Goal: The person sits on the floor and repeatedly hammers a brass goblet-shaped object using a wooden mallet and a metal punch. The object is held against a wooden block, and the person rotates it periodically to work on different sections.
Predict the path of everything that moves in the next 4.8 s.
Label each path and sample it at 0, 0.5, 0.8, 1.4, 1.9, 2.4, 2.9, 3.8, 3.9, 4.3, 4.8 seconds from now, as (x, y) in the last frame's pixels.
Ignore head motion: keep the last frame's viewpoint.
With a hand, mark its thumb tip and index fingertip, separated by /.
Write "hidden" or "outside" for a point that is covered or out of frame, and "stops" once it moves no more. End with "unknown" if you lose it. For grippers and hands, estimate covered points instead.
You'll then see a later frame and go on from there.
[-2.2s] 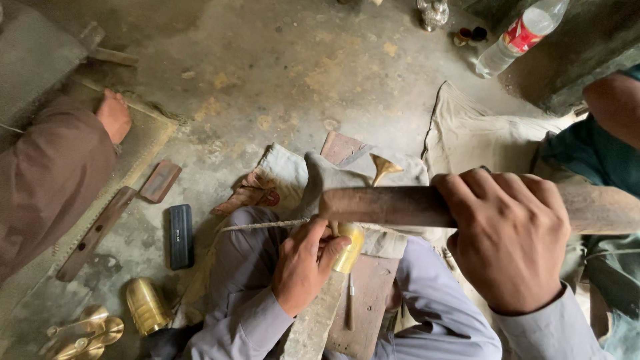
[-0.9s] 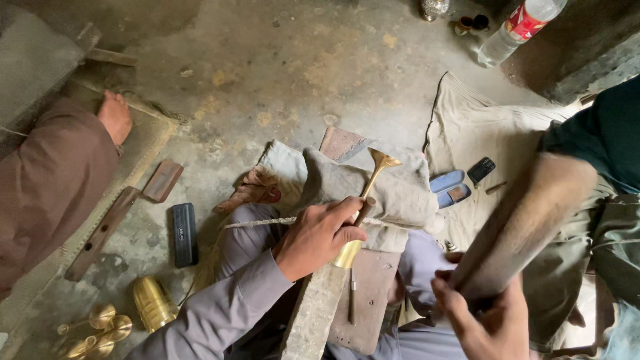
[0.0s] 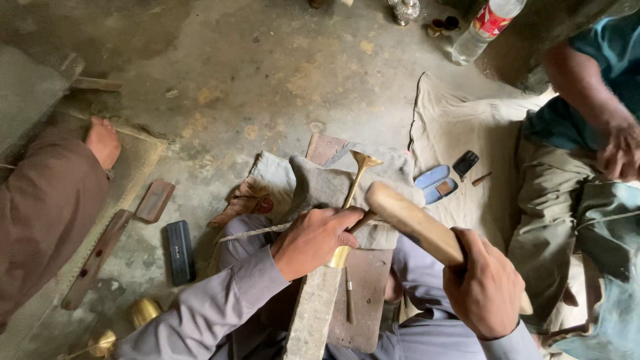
wooden mallet: (442, 245) (478, 255) (448, 282) (433, 308) (471, 248) (453, 221) (420, 196) (438, 210) (431, 202) (443, 219) (474, 264)
metal punch: (360, 222) (367, 229) (371, 238) (346, 256) (332, 218) (339, 225) (325, 223) (319, 229) (320, 224) (328, 232) (372, 234)
brass goblet: (349, 205) (349, 202) (354, 205) (346, 213) (342, 220) (339, 231) (343, 225) (341, 222) (340, 225) (343, 231) (349, 210)
left hand: (356, 241)/(360, 215) (354, 241)/(372, 227) (351, 243)/(376, 232) (331, 260)/(352, 246) (341, 236)/(329, 217) (346, 240)/(335, 223) (338, 238)/(324, 225) (337, 237)/(323, 233) (337, 237)/(323, 232) (345, 238)/(328, 234) (361, 250)/(367, 233)
right hand: (445, 259)/(452, 237) (452, 276)/(467, 257) (444, 299)/(464, 279) (436, 310)/(455, 295) (427, 287)/(462, 250) (452, 230)/(453, 192) (437, 220)/(429, 183) (464, 214)/(438, 167) (463, 215)/(439, 166) (455, 218)/(437, 181) (460, 290)/(467, 249)

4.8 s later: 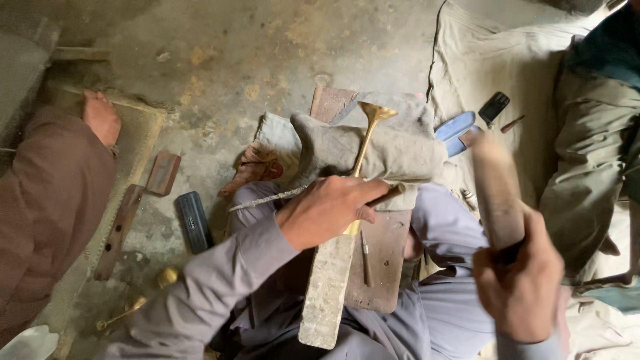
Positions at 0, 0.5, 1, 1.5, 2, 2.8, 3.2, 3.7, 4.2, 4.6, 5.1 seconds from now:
wooden mallet: (503, 220) (448, 284) (478, 279) (467, 254) (516, 189) (486, 171) (428, 183) (490, 198) (484, 198) (471, 200) (495, 215)
metal punch: (385, 195) (396, 236) (390, 211) (395, 221) (365, 177) (320, 185) (329, 191) (340, 198) (348, 202) (332, 197) (312, 191)
brass goblet: (358, 170) (359, 169) (362, 167) (364, 169) (363, 176) (354, 181) (357, 216) (358, 196) (360, 203) (360, 209) (358, 183)
left hand: (375, 213)/(379, 195) (375, 223)/(405, 237) (371, 225)/(398, 203) (366, 215)/(401, 212) (370, 201)/(353, 181) (343, 195)/(331, 193) (345, 209)/(331, 204) (358, 210)/(344, 203) (366, 212)/(350, 206) (364, 212)/(352, 204) (337, 200)/(329, 198)
right hand: (486, 249)/(495, 204) (438, 295)/(466, 275) (466, 289)/(499, 268) (475, 265)/(497, 232) (508, 212)/(534, 164) (489, 189)/(479, 127) (450, 195)/(415, 133) (472, 207)/(436, 145) (489, 216)/(459, 158) (488, 224)/(460, 161) (512, 233)/(498, 170)

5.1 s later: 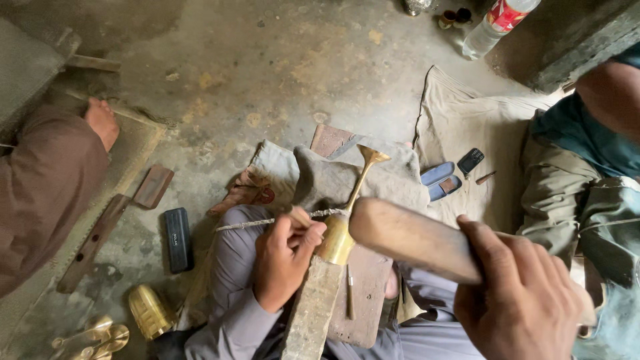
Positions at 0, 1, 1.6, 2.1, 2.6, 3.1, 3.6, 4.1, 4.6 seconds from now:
wooden mallet: (465, 256) (470, 236) (478, 248) (473, 238) (470, 282) (517, 232) (484, 232) (499, 239) (472, 217)
metal punch: (302, 219) (320, 236) (339, 218) (361, 225) (375, 231) (363, 220) (355, 213) (376, 215) (376, 216)
brass goblet: (345, 216) (346, 241) (352, 214) (354, 207) (359, 202) (361, 206) (362, 215) (366, 200) (366, 198)
left hand: (324, 230)/(317, 227) (335, 241)/(324, 226) (345, 232)/(338, 219) (362, 244)/(358, 224) (368, 246)/(377, 230) (365, 242)/(360, 219) (363, 228)/(351, 213) (376, 236)/(373, 210) (374, 231)/(371, 215)
right hand: (479, 274)/(469, 217) (440, 224)/(432, 190) (482, 263)/(499, 222) (475, 254)/(482, 224) (452, 287)/(469, 269) (466, 244)/(478, 238) (469, 221)/(476, 208) (488, 242)/(508, 223) (460, 216)/(476, 202)

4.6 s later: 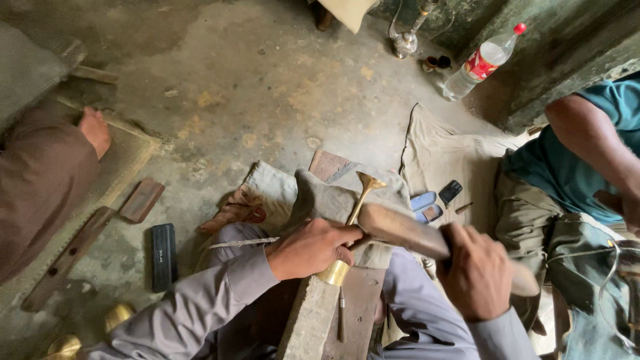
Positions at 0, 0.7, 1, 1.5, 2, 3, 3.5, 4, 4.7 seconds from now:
wooden mallet: (445, 247) (402, 203) (384, 206) (464, 234) (460, 261) (415, 344) (443, 307) (493, 252) (451, 257)
metal punch: (358, 243) (313, 234) (313, 240) (350, 233) (372, 240) (374, 297) (365, 271) (358, 248) (348, 234)
brass goblet: (349, 225) (343, 240) (342, 239) (347, 233) (349, 221) (354, 227) (352, 229) (353, 233) (348, 241)
left hand: (355, 258)/(353, 242) (330, 246)/(320, 247) (331, 249)/(320, 250) (357, 253)/(344, 237) (366, 262)/(371, 242) (351, 278)/(370, 294) (339, 267)/(367, 270) (351, 266)/(357, 244) (350, 256)/(343, 241)
right hand: (435, 245)/(449, 233) (405, 197)/(403, 187) (402, 214)/(402, 198) (456, 239)/(465, 220) (446, 273)/(463, 265) (401, 333)/(420, 324) (443, 315)/(458, 293) (450, 261)/(471, 255) (438, 250)/(447, 237)

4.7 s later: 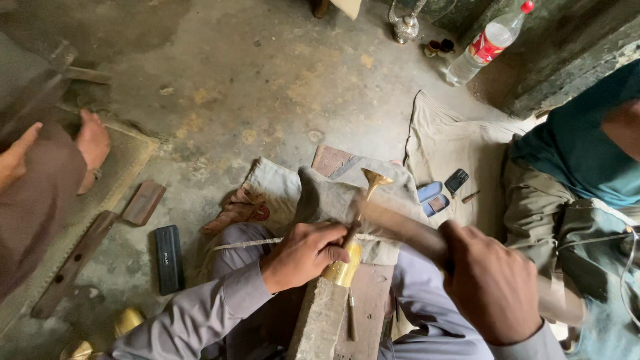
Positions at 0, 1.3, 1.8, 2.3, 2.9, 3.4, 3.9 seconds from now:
wooden mallet: (458, 255) (360, 268) (449, 270) (435, 245) (452, 249) (486, 275) (460, 306)
metal punch: (350, 234) (302, 240) (312, 228) (321, 240) (327, 243) (331, 252) (363, 242)
brass goblet: (351, 241) (336, 239) (338, 238) (347, 244) (347, 247) (348, 250) (353, 226)
left hand: (353, 257)/(345, 241) (307, 259)/(302, 251) (326, 243)/(316, 235) (337, 252)/(325, 250) (344, 255)/(331, 253) (351, 261)/(337, 252) (369, 261)/(364, 241)
right hand: (444, 248)/(453, 234) (329, 276)/(350, 263) (412, 294)/(434, 268) (448, 270)/(443, 211) (456, 259)/(435, 208) (467, 271)/(449, 219) (470, 329)/(473, 281)

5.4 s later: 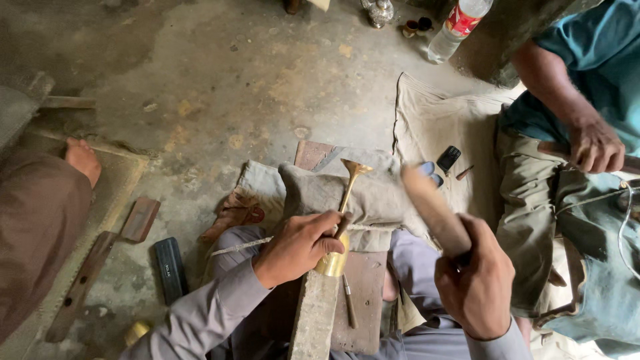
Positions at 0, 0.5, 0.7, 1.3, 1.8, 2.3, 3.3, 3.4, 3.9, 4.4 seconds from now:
wooden mallet: (450, 230) (434, 228) (448, 227) (476, 232) (455, 273) (437, 330) (422, 325) (425, 326) (431, 320) (431, 301)
metal punch: (342, 226) (314, 231) (314, 238) (333, 230) (370, 238) (376, 271) (371, 248) (369, 246) (367, 247) (368, 260)
brass goblet: (340, 226) (337, 232) (336, 232) (340, 230) (338, 215) (339, 214) (350, 217) (350, 216) (338, 216) (335, 214)
left hand: (347, 247)/(338, 227) (331, 242)/(321, 237) (332, 245)/(321, 241) (343, 245)/(332, 230) (361, 258)/(367, 233) (358, 263)/(379, 268) (358, 261)/(375, 240) (357, 259)/(374, 238) (357, 265)/(378, 236) (346, 251)/(377, 253)
right hand: (450, 253)/(453, 214) (450, 241)/(445, 200) (446, 232)/(439, 192) (451, 230)/(442, 194) (456, 287)/(463, 254) (414, 337)/(433, 317) (418, 344)/(439, 326) (417, 343)/(438, 325) (409, 333)/(432, 317) (413, 310)/(434, 293)

